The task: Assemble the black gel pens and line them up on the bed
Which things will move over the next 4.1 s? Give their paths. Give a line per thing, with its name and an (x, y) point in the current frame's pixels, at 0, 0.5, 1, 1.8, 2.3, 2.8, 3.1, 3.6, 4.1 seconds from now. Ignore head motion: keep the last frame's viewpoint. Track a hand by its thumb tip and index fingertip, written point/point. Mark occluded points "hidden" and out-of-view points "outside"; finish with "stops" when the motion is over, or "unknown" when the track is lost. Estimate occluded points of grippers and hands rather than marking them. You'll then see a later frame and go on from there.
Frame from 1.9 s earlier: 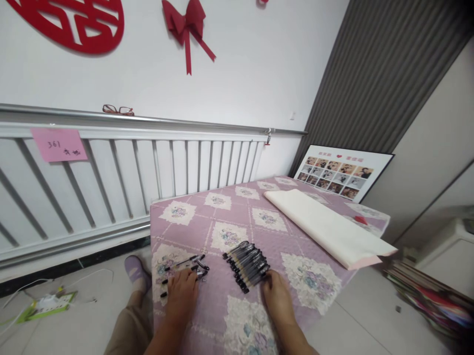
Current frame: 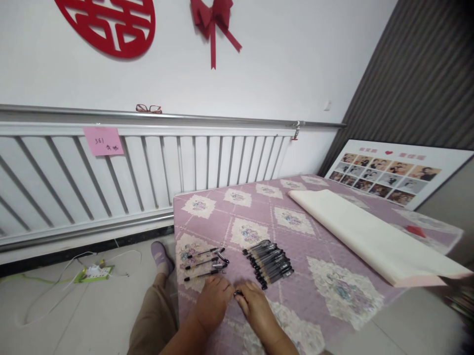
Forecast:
black gel pen: (231, 292) (225, 288) (225, 287) (216, 283) (214, 280) stops
clear and black pen cap: hidden (255, 291) hidden hidden hidden (238, 280) stops
left hand: (232, 294)/(233, 294) (229, 290)/(235, 286) (226, 289)/(231, 288) (221, 284)/(226, 285) (217, 281)/(223, 280) stops
right hand: (238, 295)/(236, 297) (253, 291)/(250, 285) (241, 281)/(241, 294) (232, 280)/(234, 289) (230, 276)/(234, 287) (229, 277)/(230, 284) stops

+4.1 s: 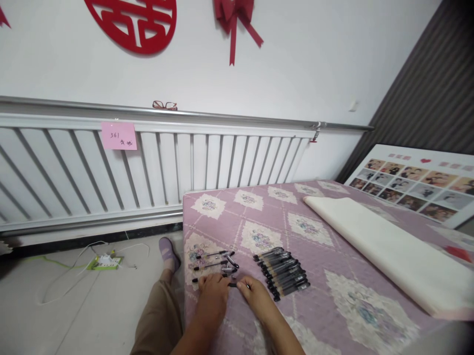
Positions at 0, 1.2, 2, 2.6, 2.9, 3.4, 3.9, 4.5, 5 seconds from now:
black gel pen: (220, 285) (212, 288) (212, 288) stops
black gel pen: hidden hidden hidden hidden (296, 290) (296, 290) (295, 293) (266, 308) (245, 304)
clear and black pen cap: (247, 286) (249, 288) (244, 289) (236, 280) stops
left hand: (224, 283)/(231, 283) (229, 289)/(234, 290) (228, 289)/(233, 288) (227, 288)/(231, 284) (226, 288)/(231, 285) (227, 289)/(232, 286) (227, 289)/(232, 286) (233, 297)/(240, 291) (238, 303)/(242, 304)
right hand: (238, 282)/(241, 291) (239, 286)/(238, 287) (237, 286)/(233, 289) (238, 273)/(234, 265) (261, 289)/(257, 287) (305, 298)/(302, 283) (302, 299)/(298, 288) (275, 313)/(271, 312) (253, 304)/(250, 293)

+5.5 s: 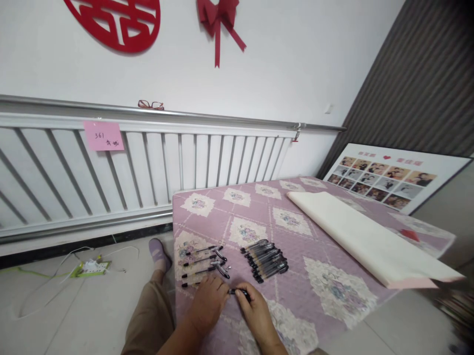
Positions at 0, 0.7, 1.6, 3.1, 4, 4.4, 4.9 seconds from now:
black gel pen: (230, 291) (228, 294) (217, 287) stops

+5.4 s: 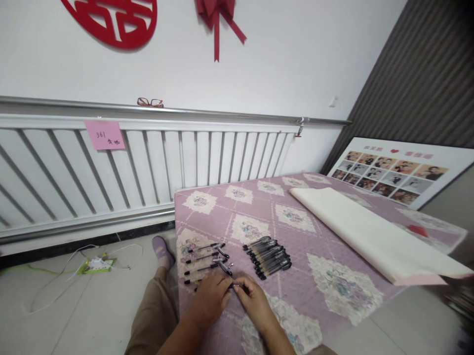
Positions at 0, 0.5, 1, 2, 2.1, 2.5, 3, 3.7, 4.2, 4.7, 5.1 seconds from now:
black gel pen: (214, 287) (203, 288) (202, 286) (203, 278) stops
black gel pen: hidden hidden (278, 269) (278, 269) (278, 269) (279, 270) (280, 273) (281, 280) (274, 285) (252, 292) (240, 288)
clear and black pen cap: (245, 288) (242, 285) (238, 285) (234, 283) stops
left hand: (226, 290)/(233, 283) (221, 284)/(222, 286) (219, 279)/(221, 280) (221, 277)/(225, 275) (221, 277)/(225, 274) (221, 277)/(225, 275) (221, 277)/(225, 275) (220, 277)/(224, 274) (225, 282)/(230, 283) (226, 282)/(228, 285) (222, 279)/(228, 276)
right hand: (236, 285)/(232, 286) (235, 280)/(232, 279) (237, 287)/(235, 276) (280, 276)/(278, 265) (280, 274)/(277, 262) (277, 276)/(272, 266) (275, 278)/(271, 271) (271, 282)/(269, 279) (265, 284)/(264, 281) (248, 286)/(245, 287) (239, 280)/(236, 282)

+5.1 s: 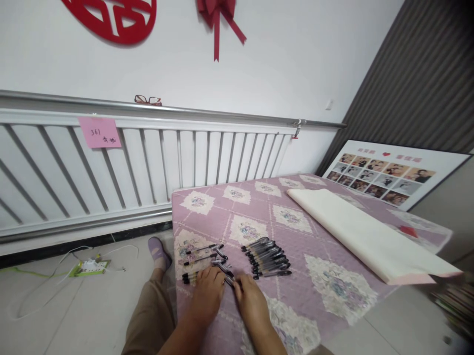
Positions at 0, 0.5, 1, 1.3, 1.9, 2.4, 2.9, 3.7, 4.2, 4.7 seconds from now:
black gel pen: (238, 290) (240, 306) (234, 303) (233, 298) (233, 297) (231, 296) (212, 290) (219, 287) (220, 291) (219, 292)
left hand: (221, 281)/(227, 277) (220, 285)/(229, 281) (238, 306)/(238, 297) (233, 299)/(234, 297) (234, 300)/(233, 300) (232, 299)/(234, 296) (222, 289)/(228, 284) (221, 289)/(227, 285) (227, 295)/(231, 292) (226, 294)/(230, 293)
right hand: (238, 281)/(234, 283) (245, 310)/(243, 295) (245, 308)/(239, 304) (243, 302)/(240, 288) (244, 299)/(240, 301) (250, 299)/(249, 298) (256, 293)/(254, 292) (243, 285)/(240, 288) (237, 288)/(238, 301) (238, 292)/(236, 290)

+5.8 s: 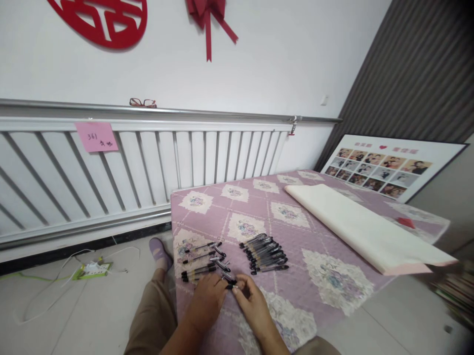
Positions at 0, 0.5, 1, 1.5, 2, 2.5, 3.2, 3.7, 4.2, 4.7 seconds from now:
black gel pen: (217, 287) (217, 287) (216, 287) (214, 286) (211, 286) (210, 286) stops
left hand: (224, 289)/(229, 285) (223, 289)/(228, 286) (223, 289)/(228, 287) (223, 287)/(230, 282) (221, 291)/(233, 280) (220, 288)/(233, 280) (219, 288)/(231, 279) (216, 283)/(226, 275) (216, 284)/(226, 276) (221, 292)/(231, 285)

